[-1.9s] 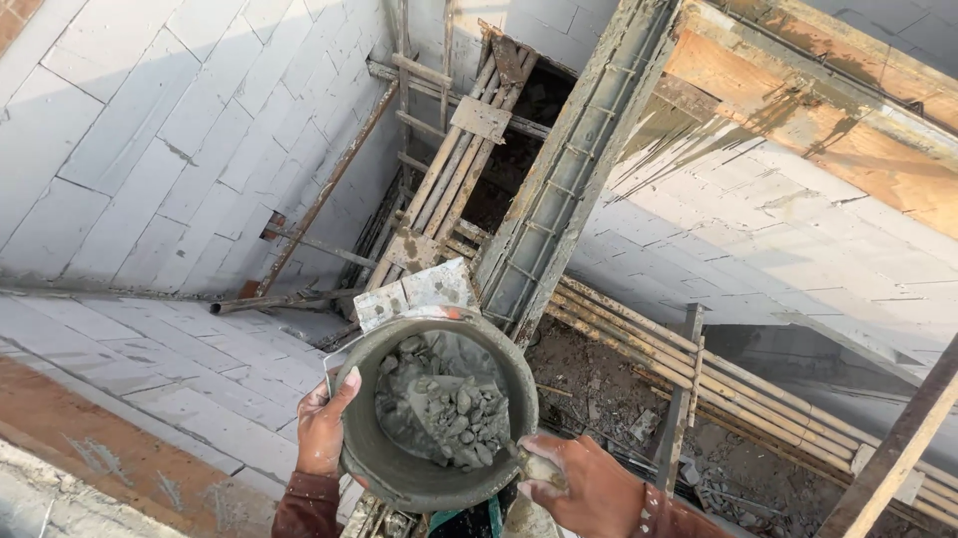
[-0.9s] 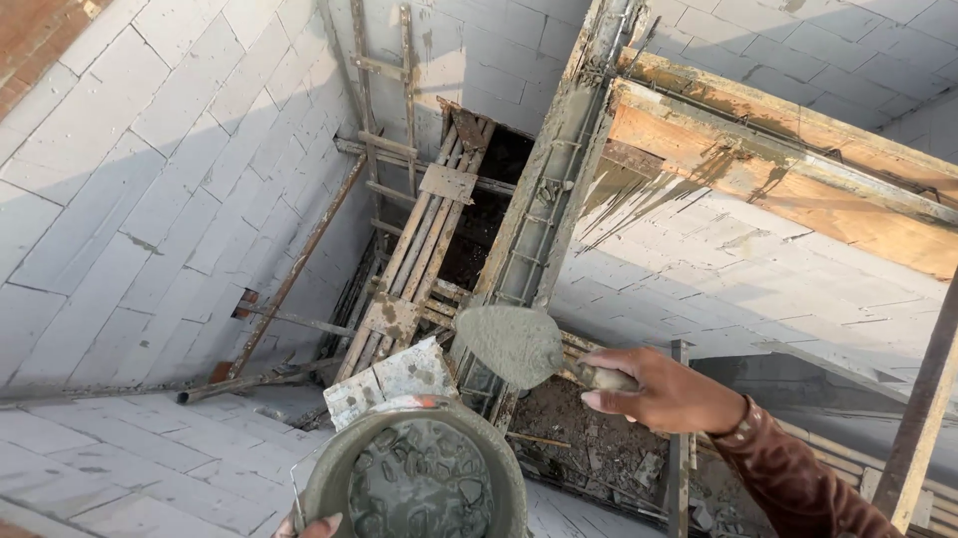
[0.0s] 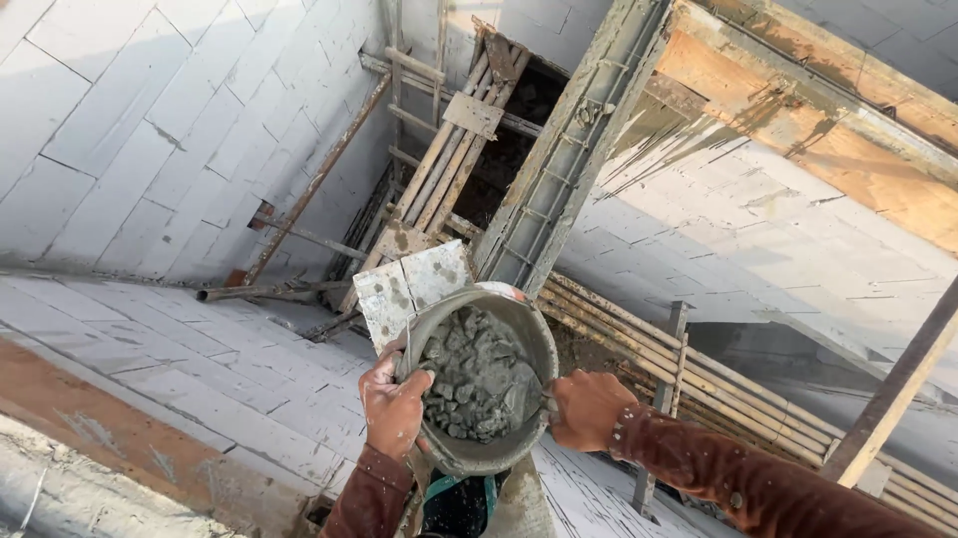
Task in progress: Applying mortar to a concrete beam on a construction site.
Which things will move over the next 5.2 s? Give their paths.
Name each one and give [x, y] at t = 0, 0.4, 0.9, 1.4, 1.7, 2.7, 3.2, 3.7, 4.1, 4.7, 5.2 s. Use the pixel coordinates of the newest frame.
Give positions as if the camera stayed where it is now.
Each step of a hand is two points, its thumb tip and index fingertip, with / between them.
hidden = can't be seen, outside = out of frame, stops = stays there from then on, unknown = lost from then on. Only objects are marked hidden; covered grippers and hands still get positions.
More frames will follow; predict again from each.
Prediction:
grey mortar bucket: [476, 377] [484, 375] [469, 385] [434, 392] [416, 392] [467, 263] [491, 156] [500, 170] [506, 163] [488, 162] [492, 167]
wooden-handled trowel: [527, 400] [511, 403] [501, 428] [489, 412] [527, 330] [758, 513] [729, 493] [700, 472] [602, 220] [514, 238] [588, 181]
left hand: [427, 375]/[429, 347] [432, 370]/[431, 340] [414, 363]/[415, 350] [353, 362]/[357, 352] [332, 369]/[333, 361] [401, 258]/[400, 227] [487, 146]/[492, 121] [510, 150]/[510, 133] [502, 159]/[504, 136] [491, 160]/[492, 145] [481, 159]/[486, 139]
right hand: [559, 424]/[562, 397] [542, 441]/[535, 402] [523, 456]/[517, 420] [531, 452]/[532, 413] [555, 371]/[558, 342] [761, 495]/[732, 494] unknown

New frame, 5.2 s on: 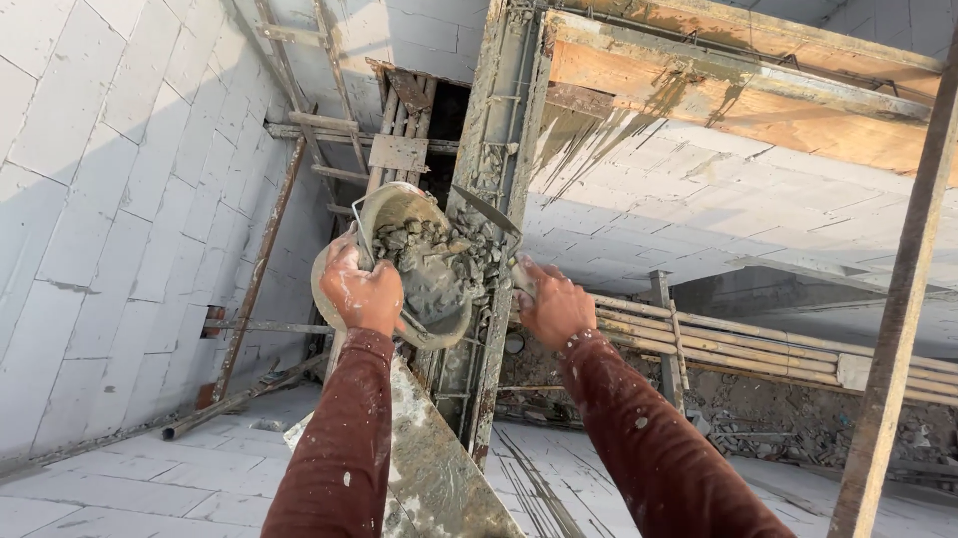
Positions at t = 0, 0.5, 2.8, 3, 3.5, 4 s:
grey mortar bucket: [394, 269] [391, 277] hidden [316, 502] [314, 497] [313, 495]
wooden-handled trowel: [501, 236] [513, 259] [498, 271] [476, 270] [488, 302] [484, 316]
left hand: [379, 266]/[377, 244] [373, 281]/[368, 271] unknown
right hand: [523, 304]/[521, 268] [542, 321]/[532, 284] [563, 300]/[539, 274] [537, 311]/[520, 283] [554, 337]/[521, 304] [542, 371]/[518, 327]

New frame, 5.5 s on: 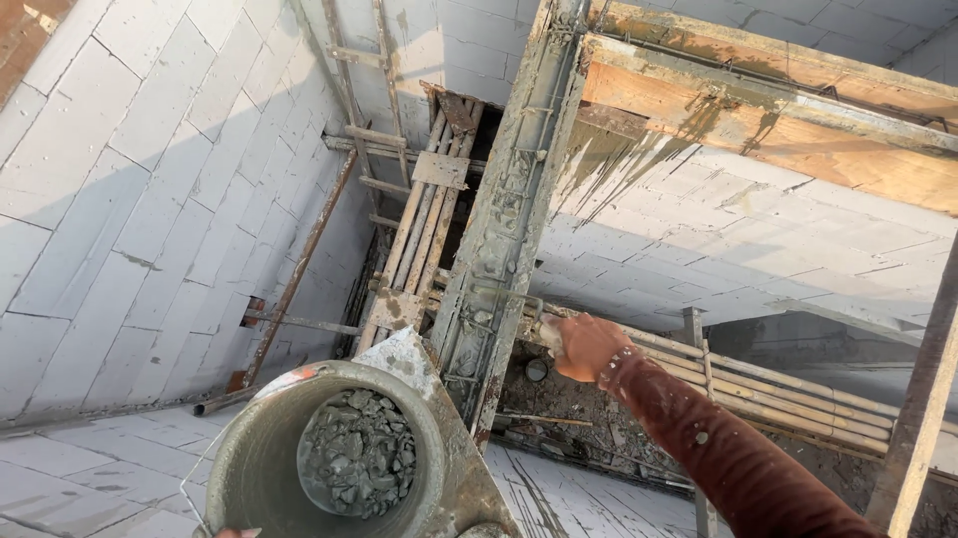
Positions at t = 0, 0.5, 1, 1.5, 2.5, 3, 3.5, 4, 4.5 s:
grey mortar bucket: hidden [397, 440] [407, 464] [392, 451] hidden hidden [383, 453] [388, 436] [413, 457]
wooden-handled trowel: [531, 314] [459, 379] [444, 479] [423, 479] [557, 254] [571, 168] [494, 278] [432, 403] [461, 462]
right hand: [571, 355]/[557, 319] [514, 423]/[493, 374] [455, 490]/[469, 466] [445, 509]/[455, 482] [575, 270]/[562, 270] [566, 206]/[577, 185] [555, 343]/[547, 300] [501, 429]/[465, 388] [487, 472]/[484, 454]

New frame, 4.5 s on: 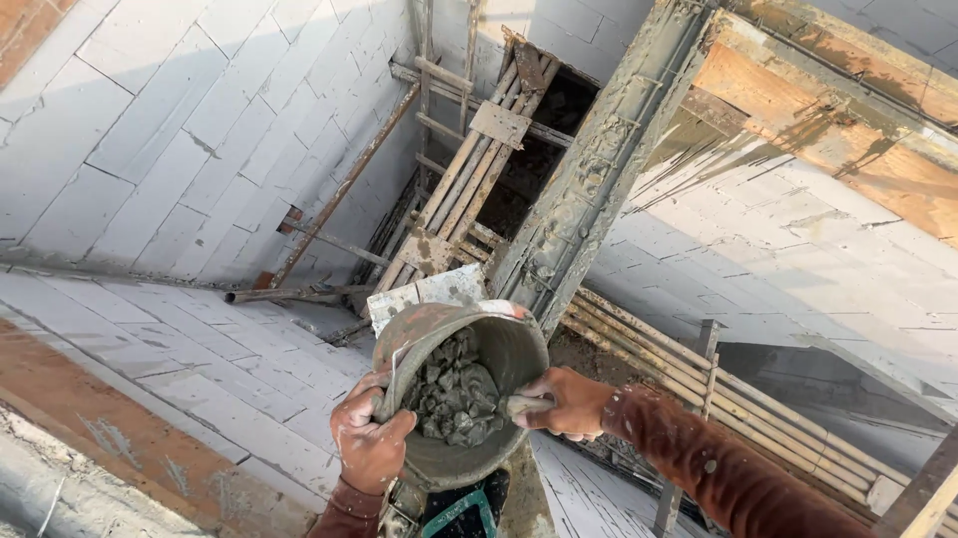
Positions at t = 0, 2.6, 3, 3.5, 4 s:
grey mortar bucket: [461, 392] hidden [469, 343] [457, 397] [442, 378]
wooden-handled trowel: [497, 407] [582, 272] [489, 347] [488, 408] [465, 417]
right hand: [523, 422]/[519, 404] [660, 353]/[644, 305] [551, 413]/[517, 355] [534, 435]/[514, 404] [528, 477]/[505, 431]

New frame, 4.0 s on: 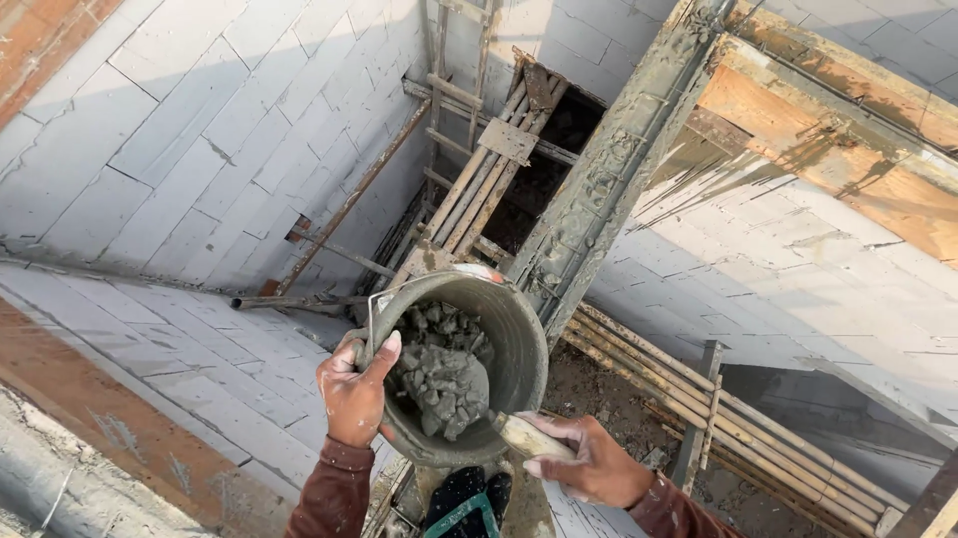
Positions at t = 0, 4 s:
wooden-handled trowel: [476, 407] [573, 300]
right hand: [536, 466]/[515, 421] [584, 368]/[603, 336]

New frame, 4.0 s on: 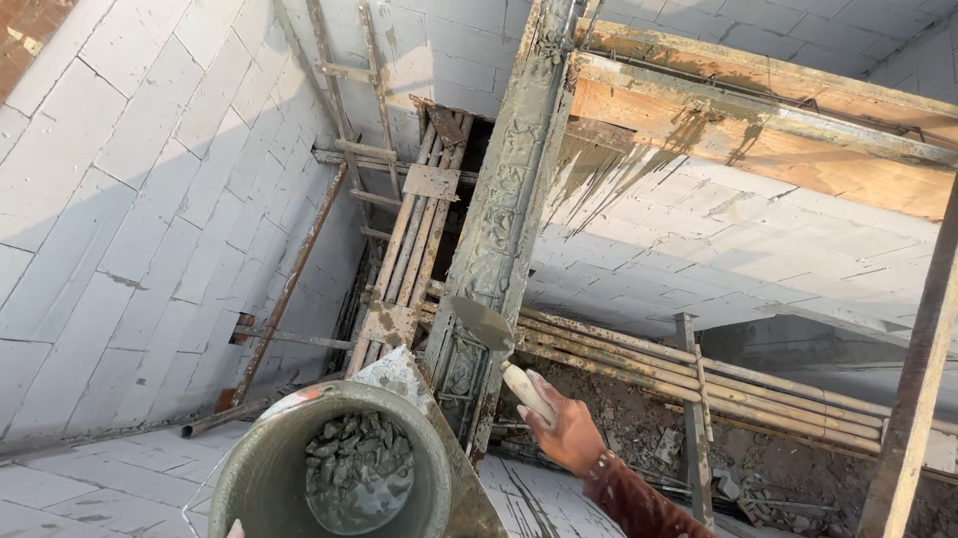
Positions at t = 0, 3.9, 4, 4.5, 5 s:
grey mortar bucket: hidden [383, 469] [401, 449] [408, 460] [364, 454]
wooden-handled trowel: [497, 347] [445, 409] [425, 384] [444, 467] [418, 475]
right hand: [524, 414]/[536, 373] [458, 435]/[452, 405] [454, 419]/[460, 402] [481, 488]/[477, 461] [465, 498]/[466, 463]

